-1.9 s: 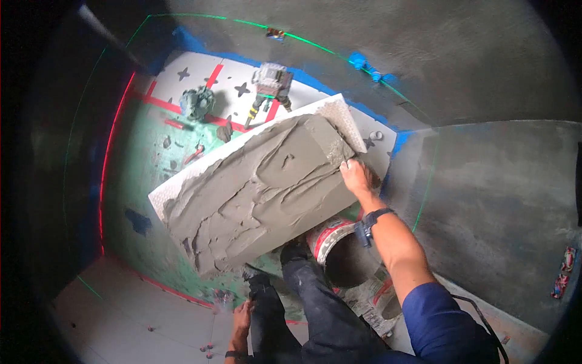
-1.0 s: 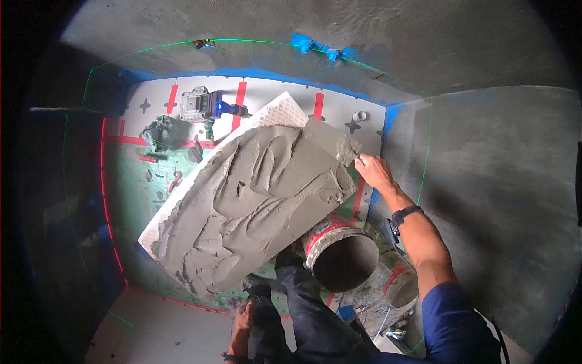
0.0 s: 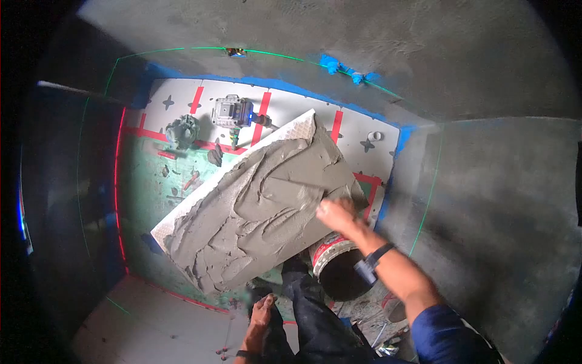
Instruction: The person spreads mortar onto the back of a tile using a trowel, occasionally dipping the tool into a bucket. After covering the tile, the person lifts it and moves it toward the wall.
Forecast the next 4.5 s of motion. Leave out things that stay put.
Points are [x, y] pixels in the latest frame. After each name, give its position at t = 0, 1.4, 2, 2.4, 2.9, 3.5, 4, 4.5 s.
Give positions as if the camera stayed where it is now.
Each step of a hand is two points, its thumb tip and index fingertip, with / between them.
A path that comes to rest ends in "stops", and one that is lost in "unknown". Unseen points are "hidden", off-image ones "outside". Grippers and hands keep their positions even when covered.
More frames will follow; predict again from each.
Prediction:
trowel with red handle: [309, 197] [319, 144] [283, 177] [182, 204] [180, 221] [219, 233] [206, 247] [205, 280]
left hand: [269, 297]/[273, 295] [255, 306]/[260, 307] [241, 305]/[247, 304] [218, 314]/[226, 315] [214, 319]/[222, 320] stops
right hand: [320, 206]/[327, 208] [325, 144]/[330, 154] [293, 181]/[297, 190] [191, 204]/[198, 211] [183, 221]/[190, 227] [229, 243]/[228, 252] [210, 256]/[217, 254] [211, 285]/[215, 280]

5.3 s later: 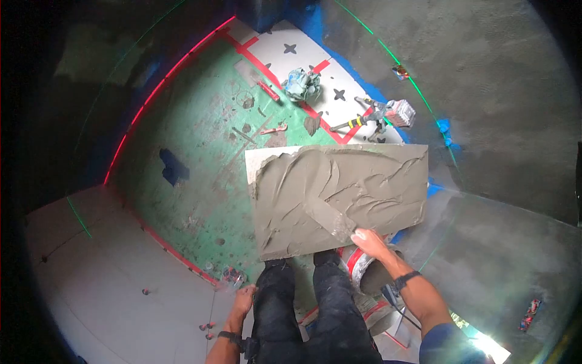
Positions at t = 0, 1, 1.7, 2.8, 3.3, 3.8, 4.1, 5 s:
trowel with red handle: [342, 227] [277, 178] [263, 191] [302, 239] [309, 222] [312, 196] [289, 223] [247, 221]
left hand: [253, 285]/[256, 288] [241, 283]/[247, 284] [240, 284]/[247, 286] [247, 296]/[253, 297] [251, 296]/[256, 296] [252, 294]/[257, 294] [255, 292]/[259, 294] [247, 296]/[253, 296]
right hand: [355, 231]/[362, 237] [286, 177]/[290, 189] [262, 203]/[274, 203] [315, 245]/[320, 239] [317, 226]/[323, 235] [315, 213]/[323, 212] [298, 231]/[298, 239] [257, 223]/[266, 229]

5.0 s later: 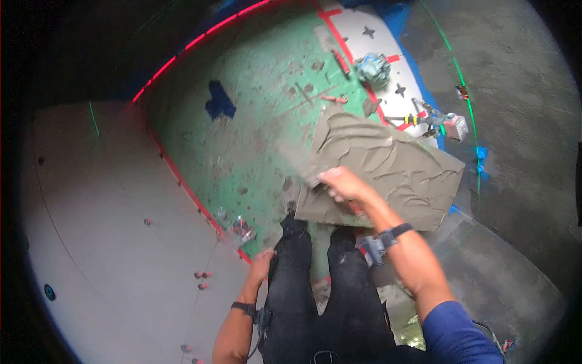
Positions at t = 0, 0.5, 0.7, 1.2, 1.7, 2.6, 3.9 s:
trowel with red handle: [311, 171] [295, 227] [332, 185] [412, 193] [437, 198] [439, 199] [395, 222]
left hand: [270, 251]/[273, 253] [270, 259]/[275, 262] [274, 260]/[276, 263] [288, 247]/[283, 252] [304, 240]/[299, 243] [381, 253]/[372, 253] [360, 268]/[352, 266]
right hand: [322, 175]/[326, 185] [302, 241]/[310, 236] [337, 206]/[344, 207] [407, 199]/[404, 205] [431, 205]/[428, 210] [439, 212]/[436, 212] [400, 232]/[395, 234]

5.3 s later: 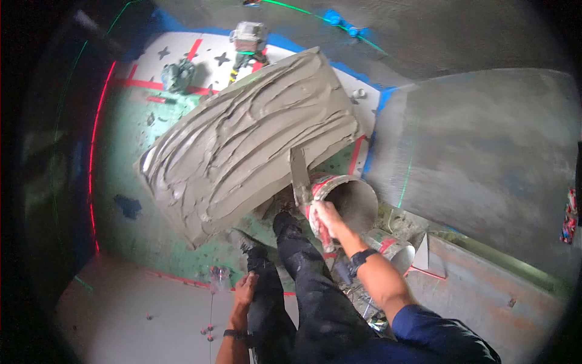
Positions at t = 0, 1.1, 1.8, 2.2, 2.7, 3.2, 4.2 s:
trowel with red handle: [304, 193] [225, 207] [328, 131] [318, 116] [354, 170] [366, 193] [359, 145]
left hand: [252, 273]/[256, 276] [237, 302]/[244, 300] [220, 235]/[221, 235] [242, 152]/[237, 148] [264, 128]/[262, 124] [268, 127]/[269, 122] [314, 230]/[313, 224]
right hand: [315, 203]/[316, 212] [236, 215]/[246, 216] [332, 151]/[340, 149] [335, 135]/[340, 129] [362, 190]/[369, 188] [368, 210]/[371, 209] [369, 161]/[366, 158]

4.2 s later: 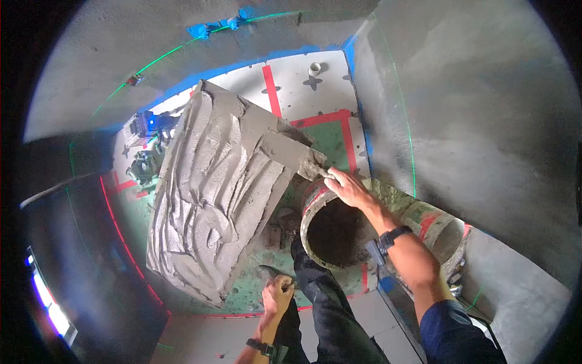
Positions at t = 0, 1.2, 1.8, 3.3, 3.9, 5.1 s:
trowel with red handle: [309, 164] [324, 183] [274, 234] [250, 287] [209, 292] [192, 305]
left hand: [291, 285]/[287, 281] [289, 283]/[284, 278] [282, 302]/[278, 298] [252, 342]/[256, 344] [264, 347]/[272, 350] [276, 340]/[284, 339]
right hand: [328, 182]/[330, 172] [345, 181]/[347, 176] [293, 234]/[291, 228] [266, 292]/[266, 285] [220, 301]/[223, 293] [202, 313]/[206, 307]

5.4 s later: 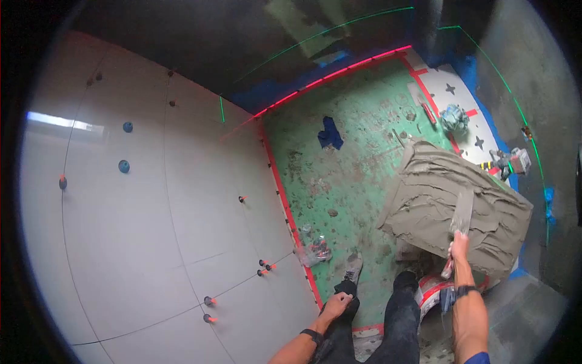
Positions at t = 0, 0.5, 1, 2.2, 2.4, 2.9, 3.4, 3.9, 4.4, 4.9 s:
trowel with red handle: [459, 224] [423, 178] [439, 214] [493, 274] [466, 258] [451, 217] [464, 172] [441, 246] [442, 270] [455, 322]
left hand: [352, 296]/[347, 301] [338, 300]/[336, 306] [346, 297]/[343, 303] [350, 263]/[345, 271] [337, 240]/[341, 246] [315, 231]/[313, 237] [300, 239]/[297, 244] [334, 231]/[329, 236] [347, 237]/[342, 240] [382, 259]/[371, 259]
right hand: [453, 230]/[452, 236] [415, 191]/[419, 196] [442, 220]/[438, 227] [483, 294]/[486, 294] [462, 270]/[463, 275] [441, 241]/[451, 237] [455, 191]/[463, 193] [428, 266]/[435, 267] [426, 275]/[423, 281] [443, 320]/[440, 321]

